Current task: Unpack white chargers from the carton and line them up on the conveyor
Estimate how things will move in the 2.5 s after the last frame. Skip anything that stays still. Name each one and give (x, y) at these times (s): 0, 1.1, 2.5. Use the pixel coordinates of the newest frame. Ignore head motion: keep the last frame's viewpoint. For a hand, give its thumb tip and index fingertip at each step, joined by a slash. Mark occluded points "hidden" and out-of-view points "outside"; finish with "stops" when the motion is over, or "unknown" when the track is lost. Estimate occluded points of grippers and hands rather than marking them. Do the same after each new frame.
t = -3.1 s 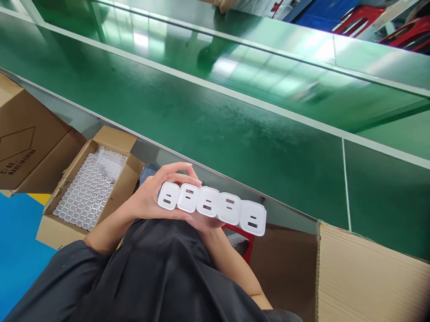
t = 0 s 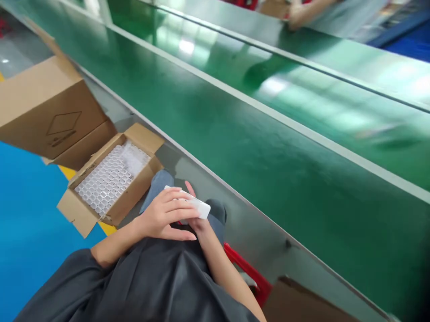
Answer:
row of five white chargers: (187, 202) (146, 174) (147, 166)
left hand: (254, 235)/(258, 212) (188, 202)/(183, 198) (188, 203)/(184, 198)

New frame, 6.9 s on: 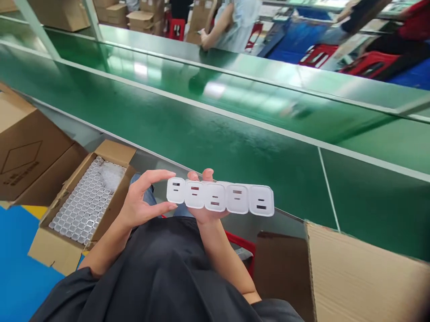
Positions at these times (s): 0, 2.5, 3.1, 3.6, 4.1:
row of five white chargers: (215, 197) (201, 179) (163, 211) (124, 212) (126, 204)
left hand: (235, 203)/(233, 174) (263, 210)/(279, 189) (208, 187)/(202, 171) (171, 216)/(163, 218) (175, 226)/(166, 226)

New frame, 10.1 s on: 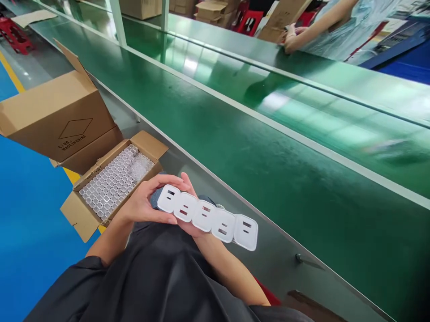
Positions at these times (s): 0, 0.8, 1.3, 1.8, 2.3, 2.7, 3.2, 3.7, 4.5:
row of five white chargers: (204, 216) (205, 208) (201, 197) (205, 194) (201, 189) (202, 188) (181, 199) (161, 180) (159, 170)
left hand: (237, 224)/(241, 181) (236, 198)/(243, 180) (246, 199)/(259, 193) (251, 212)/(255, 213) (270, 225)/(281, 209) (265, 226)/(282, 228) (199, 189)/(197, 189) (192, 203)/(189, 203) (192, 205)/(190, 206)

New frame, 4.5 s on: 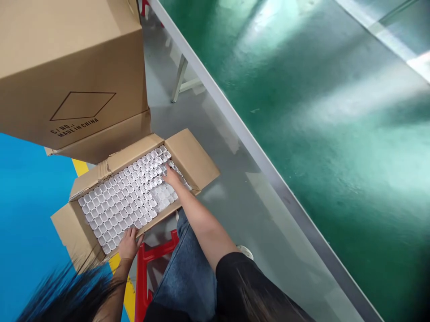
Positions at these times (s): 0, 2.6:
right hand: (225, 175)/(228, 161) outside

